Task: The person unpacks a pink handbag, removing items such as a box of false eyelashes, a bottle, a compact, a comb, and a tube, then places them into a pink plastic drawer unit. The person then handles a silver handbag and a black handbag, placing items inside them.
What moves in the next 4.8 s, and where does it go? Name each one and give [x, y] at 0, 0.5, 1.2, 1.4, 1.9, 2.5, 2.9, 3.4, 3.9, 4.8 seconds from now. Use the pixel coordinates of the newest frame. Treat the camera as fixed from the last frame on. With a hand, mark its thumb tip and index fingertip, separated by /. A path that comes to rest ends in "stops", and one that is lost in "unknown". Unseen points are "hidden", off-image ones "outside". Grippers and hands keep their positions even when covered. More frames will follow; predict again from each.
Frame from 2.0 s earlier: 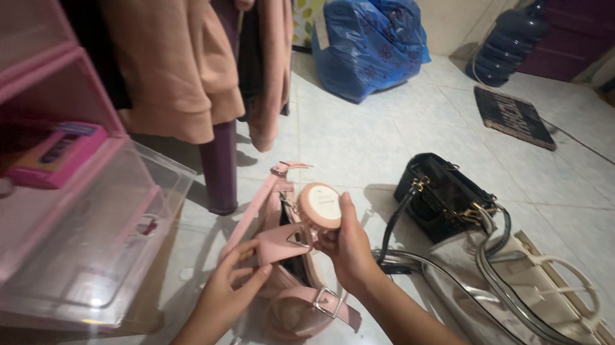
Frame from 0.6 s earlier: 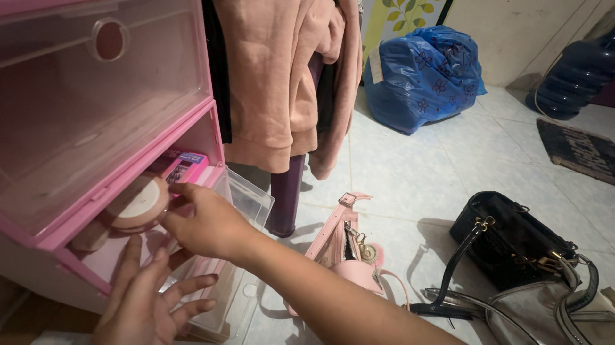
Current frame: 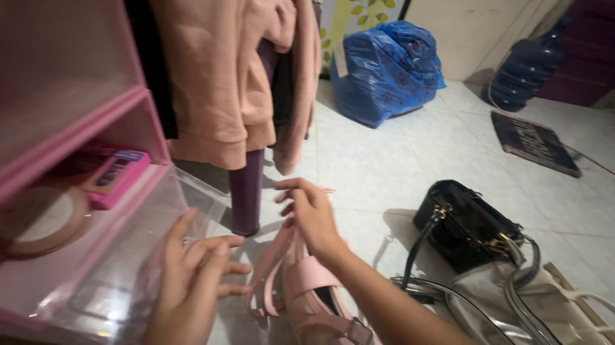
pink handbag: [312, 283] [325, 282] [324, 281] [320, 284] [323, 286] [316, 295] [317, 294] [321, 291] [324, 288] [302, 272]
red comb: hidden hidden hidden hidden hidden hidden hidden [330, 298] [329, 261] [217, 190]
left hand: [221, 248]/[196, 209] [304, 285]/[296, 258] [289, 282]/[294, 266] [307, 324]/[316, 285] [285, 332]/[299, 294] [282, 320]/[290, 284] [286, 319]/[291, 283] [293, 319]/[298, 287] [308, 293]/[300, 273] [164, 263]/[169, 235]
right hand: [295, 191]/[276, 186] [331, 264]/[328, 255] [330, 273]/[323, 270] [332, 301]/[327, 281] [350, 295]/[337, 269] [318, 313]/[302, 279] [324, 318]/[306, 284] [323, 286]/[320, 279] [354, 233]/[345, 234] [248, 206]/[240, 198]

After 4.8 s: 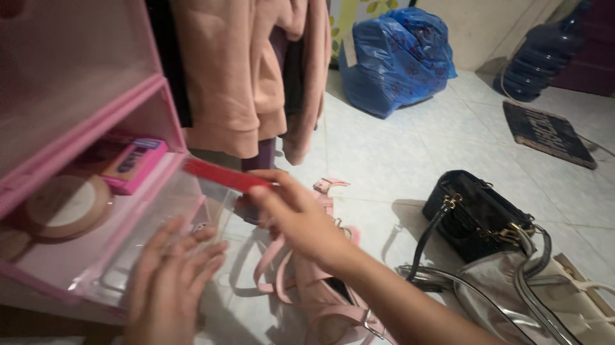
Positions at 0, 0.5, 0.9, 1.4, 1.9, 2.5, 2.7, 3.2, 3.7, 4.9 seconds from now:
pink handbag: [322, 283] [322, 283] [322, 283] [328, 265] [335, 271] [329, 274] [324, 275] [322, 278] [328, 277] [308, 264]
red comb: [226, 176] [91, 170] hidden hidden hidden hidden hidden hidden hidden hidden
small white bottle with purple label: hidden hidden hidden hidden hidden hidden hidden hidden [324, 283] [250, 192]
left hand: [174, 249]/[178, 222] [91, 241]/[105, 207] [133, 242]/[109, 219] [322, 284]/[318, 260] [319, 269]/[295, 255] [301, 280]/[269, 265] [303, 290]/[272, 261] [298, 293]/[273, 267] [302, 288]/[277, 267] [233, 246]/[218, 214]
right hand: [258, 192]/[249, 185] [88, 182]/[99, 161] [226, 193]/[205, 172] [345, 268]/[340, 250] [345, 233]/[328, 246] [348, 282]/[338, 263] [332, 284]/[324, 267] [329, 292]/[333, 281] [328, 301]/[317, 269] [315, 191]/[305, 192]

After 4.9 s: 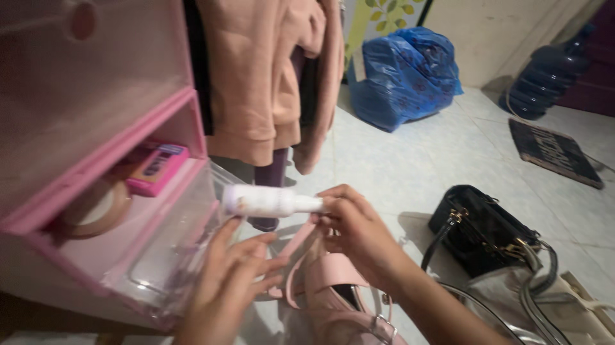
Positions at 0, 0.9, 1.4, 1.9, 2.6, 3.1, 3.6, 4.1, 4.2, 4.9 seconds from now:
pink handbag: [332, 283] [332, 283] [332, 283] [332, 283] [352, 279] [341, 275] [340, 286] [336, 294] [338, 291] [349, 290]
small white bottle with purple label: [271, 201] [89, 220] [78, 226] [72, 233] hidden hidden hidden hidden hidden hidden
left hand: [252, 252]/[237, 222] [137, 266]/[114, 240] [154, 275]/[135, 260] [164, 280]/[127, 253] [348, 303]/[328, 259] [311, 284]/[288, 262] [303, 284]/[284, 270] [308, 289]/[288, 272] [308, 290]/[286, 275] [326, 291]/[310, 267]
right hand: [331, 203]/[321, 204] [114, 231]/[124, 213] [140, 241]/[123, 221] [157, 261]/[112, 238] [378, 273]/[365, 273] [348, 297]/[340, 283] [332, 297]/[319, 293] [334, 307]/[320, 307] [333, 303]/[321, 304] [382, 249]/[375, 251]

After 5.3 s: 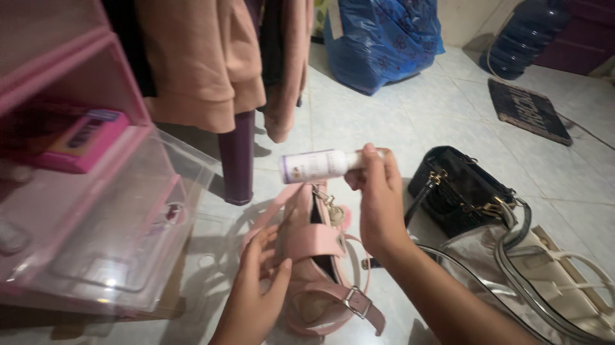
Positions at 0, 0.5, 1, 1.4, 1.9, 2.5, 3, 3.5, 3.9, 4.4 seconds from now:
pink handbag: [312, 254] [312, 254] [312, 254] [312, 254] [312, 254] [331, 251] [310, 247] [313, 251] [326, 257] [328, 257]
small white spray bottle with purple label: [322, 165] [94, 145] [5, 186] outside [22, 197] hidden hidden hidden hidden hidden
left hand: [287, 264]/[273, 226] [103, 249]/[80, 213] [23, 239]/[47, 196] [74, 234]/[86, 193] [260, 245]/[261, 223] [323, 259]/[298, 227] [282, 251]/[255, 233] [295, 259]/[267, 232] [310, 269]/[287, 237] [302, 268]/[272, 233]
right hand: [371, 148]/[358, 157] [154, 159]/[150, 156] outside/[28, 166] [87, 234]/[30, 191] [315, 194]/[302, 177] [348, 215]/[330, 223] [324, 268]/[325, 259] [342, 261]/[334, 230] [357, 284]/[349, 242] [359, 280]/[349, 241]

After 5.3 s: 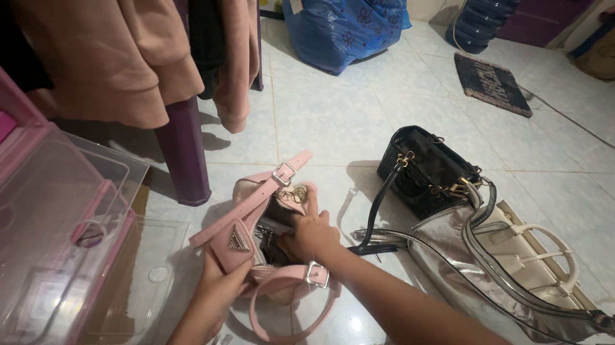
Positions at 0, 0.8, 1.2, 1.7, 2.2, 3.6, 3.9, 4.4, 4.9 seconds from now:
pink handbag: [274, 240] [263, 234] [270, 237] [273, 235] [275, 238] [244, 250] [244, 250] [244, 250] [282, 224]
white tube with blue cap: hidden hidden hidden hidden hidden [83, 200] outside outside outside
left hand: [252, 255]/[226, 234] [246, 247]/[214, 232] [249, 253]/[219, 231] [251, 251]/[225, 231] [256, 250]/[229, 231] [88, 285]/[71, 247] outside [128, 254]/[105, 213] [288, 244]/[264, 210]
right hand: [283, 241]/[292, 222] [278, 253]/[272, 243] [280, 232]/[271, 224] [280, 253]/[287, 224] [286, 258]/[295, 247] [123, 210]/[120, 190] outside [210, 177]/[190, 164] [312, 230]/[310, 222]

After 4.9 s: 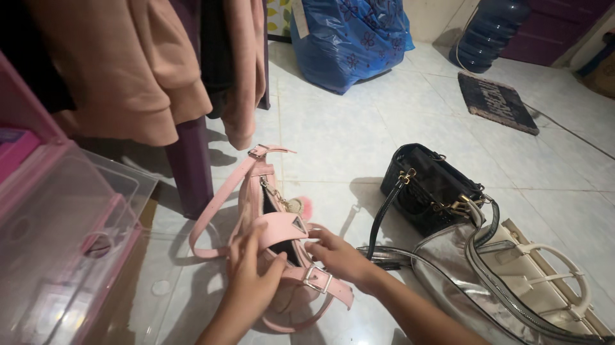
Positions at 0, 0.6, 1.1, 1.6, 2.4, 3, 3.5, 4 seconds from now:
pink handbag: [277, 240] [266, 237] [273, 256] [271, 254] [266, 243] [233, 231] stops
metal eyelash curler: hidden hidden hidden hidden [333, 199] [162, 179] outside outside
left hand: [283, 259]/[261, 224] [245, 253]/[208, 237] [259, 271]/[229, 248] [243, 272]/[213, 250] [249, 259]/[220, 238] [153, 226]/[165, 196] outside outside
right hand: [308, 245]/[307, 237] [289, 256]/[282, 237] [292, 268]/[282, 249] [278, 268]/[274, 257] [322, 206]/[330, 191] [186, 213]/[180, 200] [33, 248]/[50, 245] [13, 168]/[23, 187]

